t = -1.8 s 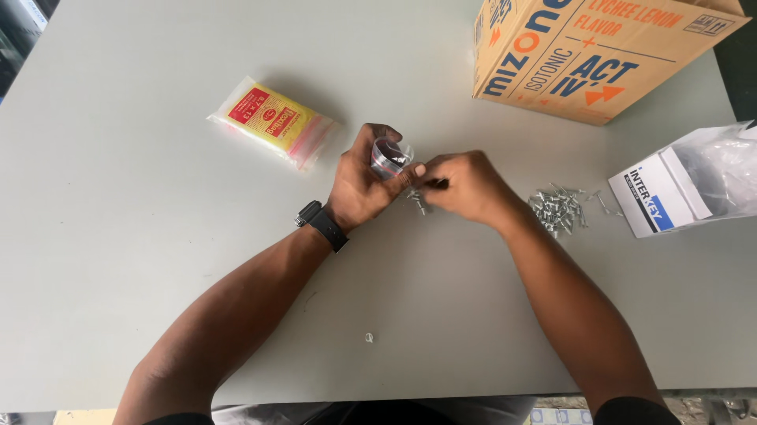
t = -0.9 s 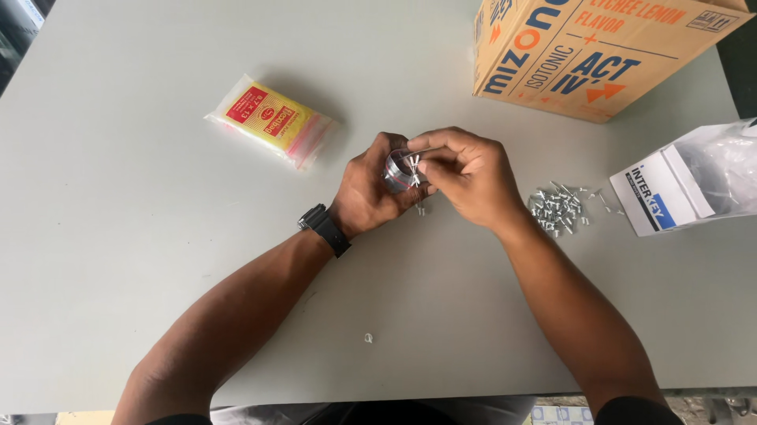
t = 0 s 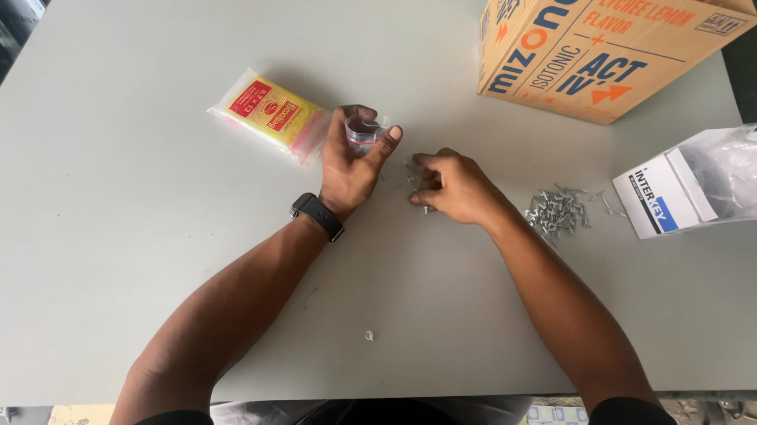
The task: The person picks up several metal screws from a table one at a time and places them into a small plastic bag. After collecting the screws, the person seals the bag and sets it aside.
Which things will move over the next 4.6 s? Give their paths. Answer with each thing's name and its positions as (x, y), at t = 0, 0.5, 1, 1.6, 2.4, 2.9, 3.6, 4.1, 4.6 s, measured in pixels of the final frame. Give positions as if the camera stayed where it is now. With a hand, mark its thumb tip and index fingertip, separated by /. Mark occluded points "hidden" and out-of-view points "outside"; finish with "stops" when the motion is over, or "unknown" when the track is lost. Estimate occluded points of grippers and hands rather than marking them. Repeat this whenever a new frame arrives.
small clear zip bag: (364, 138) (378, 163) (359, 145) (370, 159) (352, 141) (354, 140) (368, 140) (385, 150) (386, 150)
small bunch of silver screws: (419, 192) (420, 194) (422, 196) (412, 189) (393, 196) (393, 207) (402, 204) (412, 202) (407, 198)
left hand: (401, 136)/(379, 123) (396, 134)/(386, 126) (395, 136)/(380, 121) (376, 124)/(365, 117) (377, 123)/(364, 115) (383, 129)/(367, 119) (406, 150)/(386, 127) (416, 153)/(391, 129) (420, 157)/(393, 131)
right hand: (404, 190)/(409, 179) (389, 192)/(395, 181) (427, 191)/(411, 177) (408, 207)/(404, 170) (384, 260)/(385, 196) (404, 203)/(389, 200) (397, 203)/(396, 195) (418, 215)/(407, 198) (409, 196)/(410, 194)

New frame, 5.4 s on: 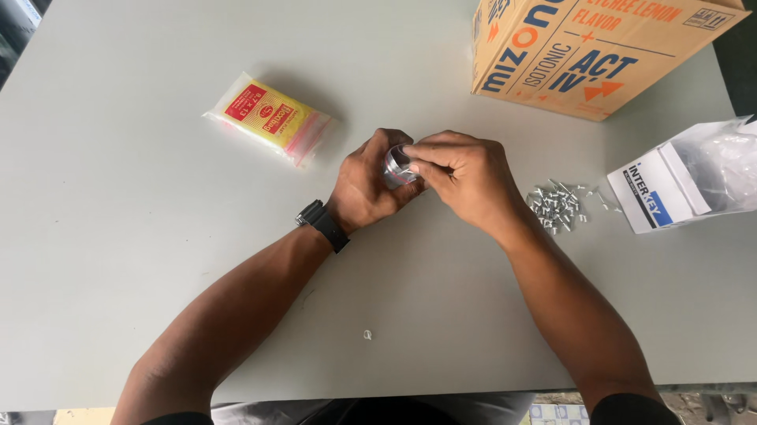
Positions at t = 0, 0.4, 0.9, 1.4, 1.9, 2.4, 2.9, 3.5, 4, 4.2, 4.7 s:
small clear zip bag: (399, 168) (394, 165) (352, 136) (362, 142) (354, 139) (395, 165) (397, 166) (416, 166) (408, 176) (409, 159) (429, 147)
left hand: (430, 182)/(407, 144) (421, 161)/(397, 136) (387, 135)/(370, 124) (382, 130)/(366, 121) (389, 138)/(366, 122) (426, 181)/(406, 144) (412, 174)/(391, 135) (423, 154)/(405, 125) (408, 149)/(399, 148) (424, 184)/(414, 151) (418, 158)/(414, 150)
right hand: (415, 153)/(409, 144) (433, 132)/(428, 117) (406, 203)/(408, 196) (401, 189)/(402, 184) (387, 183)/(389, 182) (401, 154)/(399, 162) (396, 163)/(404, 150) (431, 135)/(430, 130) (392, 197)/(396, 175) (419, 176)/(423, 165) (409, 181)/(419, 156)

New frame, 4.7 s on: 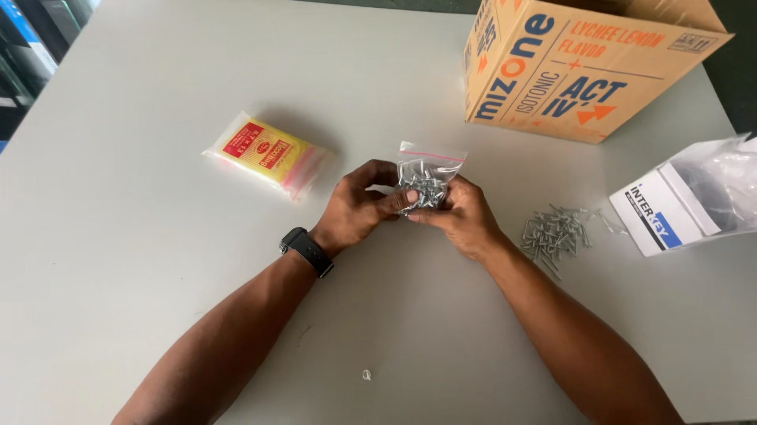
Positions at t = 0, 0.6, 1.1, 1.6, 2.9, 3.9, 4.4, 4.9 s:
small clear zip bag: (426, 179) (430, 194) (423, 208) (418, 200) (412, 211) (405, 218) (412, 212) (414, 215)
left hand: (415, 191)/(411, 182) (429, 200)/(425, 179) (418, 207)/(408, 194) (399, 183)/(396, 182) (404, 181)/(402, 186) (416, 196)/(411, 197) (397, 181)/(394, 184) (411, 190)/(407, 193)
right hand: (408, 214)/(417, 188) (423, 173)/(419, 173) (428, 188)/(429, 197) (411, 210)/(409, 192) (442, 177)/(441, 179) (421, 189)/(419, 185) (440, 179)/(438, 179) (421, 190)/(425, 185)

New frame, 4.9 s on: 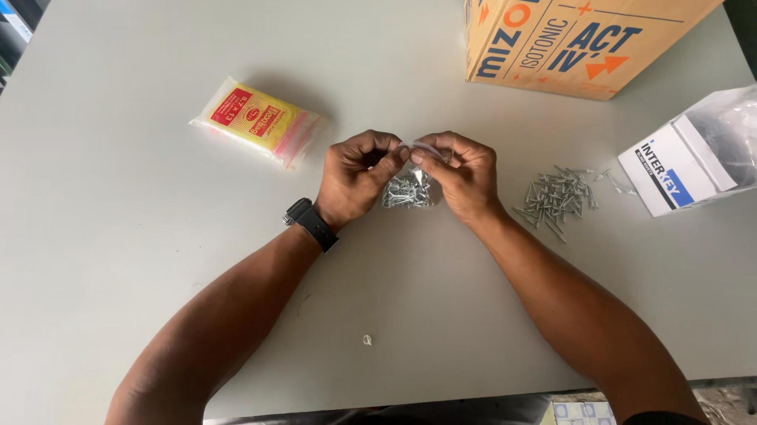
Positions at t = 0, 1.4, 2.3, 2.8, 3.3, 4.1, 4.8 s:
small clear zip bag: (410, 176) (404, 162) (430, 130) outside hidden hidden hidden
left hand: (406, 149)/(402, 152) (393, 140)/(387, 130) (392, 148)/(392, 150) (392, 141)/(391, 159) (385, 116)/(387, 132) (399, 106)/(395, 121) (397, 141)/(392, 154)
right hand: (417, 149)/(421, 143) (408, 169)/(411, 146) (418, 158)/(424, 138) outside outside outside (720, 154)/(703, 151)

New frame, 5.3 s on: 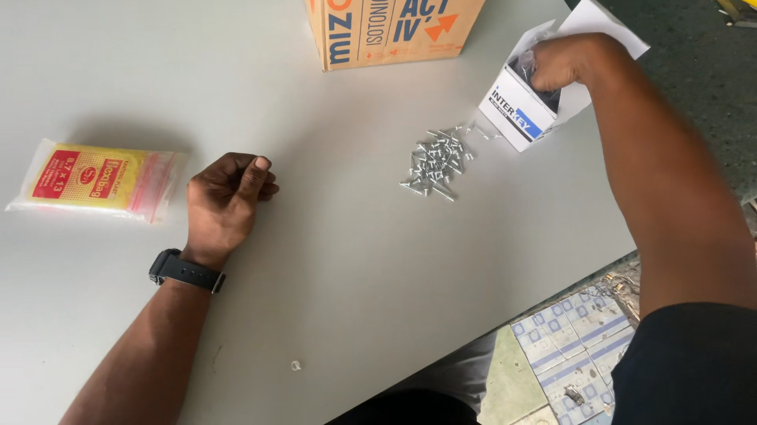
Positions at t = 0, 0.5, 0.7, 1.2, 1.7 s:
handful of silver screws: hidden (533, 64) (548, 63) (595, 34) (567, 14)
right hand: (548, 84)/(543, 90) (547, 86)/(565, 74) (552, 87)/(546, 72) (589, 32)/(599, 9) (497, 96)/(493, 80)

